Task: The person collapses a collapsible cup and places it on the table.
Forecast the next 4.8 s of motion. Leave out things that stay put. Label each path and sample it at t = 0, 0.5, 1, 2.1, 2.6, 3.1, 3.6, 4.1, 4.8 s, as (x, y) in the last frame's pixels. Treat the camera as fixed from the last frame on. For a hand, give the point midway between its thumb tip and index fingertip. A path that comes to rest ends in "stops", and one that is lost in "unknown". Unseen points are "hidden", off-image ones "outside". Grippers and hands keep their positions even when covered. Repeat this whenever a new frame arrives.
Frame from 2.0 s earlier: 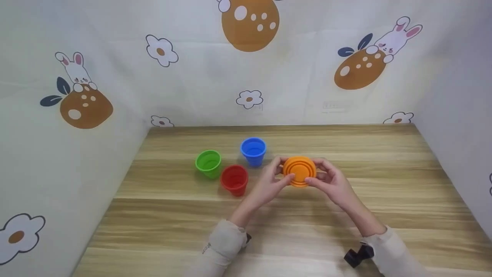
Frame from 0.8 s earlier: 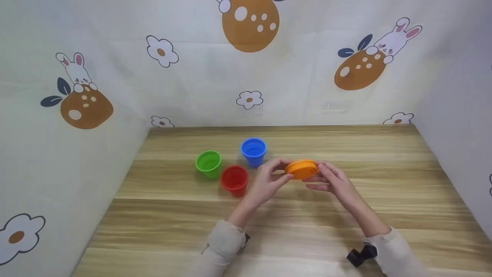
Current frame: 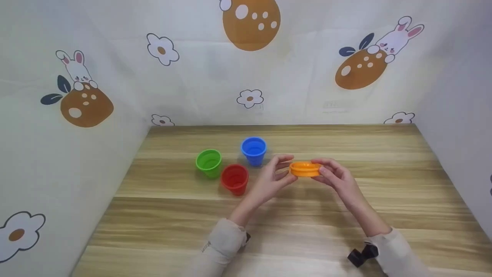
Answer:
orange collapsible cup: (305, 168) (306, 166) (303, 172) (301, 179) stops
left hand: (292, 168) (293, 168) (292, 174) (292, 181) (292, 181) (291, 179) (290, 175) (289, 170) (279, 166)
right hand: (313, 167) (313, 166) (307, 173) (305, 181) (307, 182) (309, 180) (311, 177) stops

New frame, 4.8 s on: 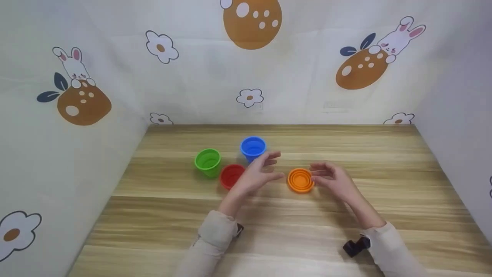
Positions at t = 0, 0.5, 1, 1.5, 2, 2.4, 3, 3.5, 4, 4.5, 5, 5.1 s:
left hand: (279, 166) (270, 163) (259, 162) (245, 163) (233, 166) (229, 168) (227, 175) (228, 177) (228, 180) (228, 180) (232, 179) (233, 179)
right hand: (309, 174) (305, 173) (299, 174) (292, 175) (287, 176) (281, 177) (266, 179) (254, 181) (248, 182) (247, 183) (251, 183) (252, 183)

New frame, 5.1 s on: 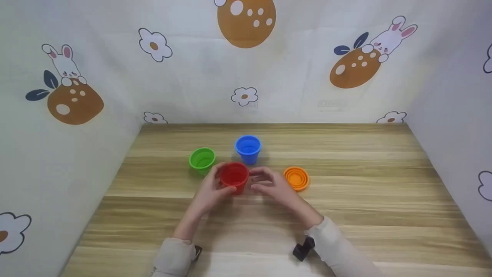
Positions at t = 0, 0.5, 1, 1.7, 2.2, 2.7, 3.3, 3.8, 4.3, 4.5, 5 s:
red collapsible cup: (234, 178) (239, 179) (244, 182) (251, 187) (256, 191) (261, 193) (265, 192) stops
left hand: (228, 177) (232, 177) (237, 178) (245, 178) (250, 179) (254, 180) (260, 182) stops
right hand: (247, 181) (251, 180) (256, 180) (260, 182) (260, 185) (263, 187) (267, 185) stops

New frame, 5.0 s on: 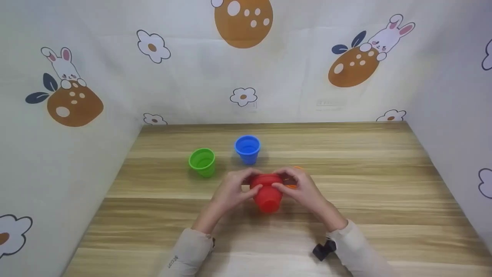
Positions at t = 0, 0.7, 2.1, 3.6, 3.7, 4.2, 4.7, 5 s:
red collapsible cup: (268, 192) (268, 188) (267, 181) (272, 180) (272, 179) (275, 178) (279, 182) (278, 182)
left hand: (260, 183) (260, 180) (257, 174) (262, 174) (261, 173) (263, 174) (268, 174) (269, 173)
right hand: (269, 183) (270, 180) (274, 176) (278, 173) stops

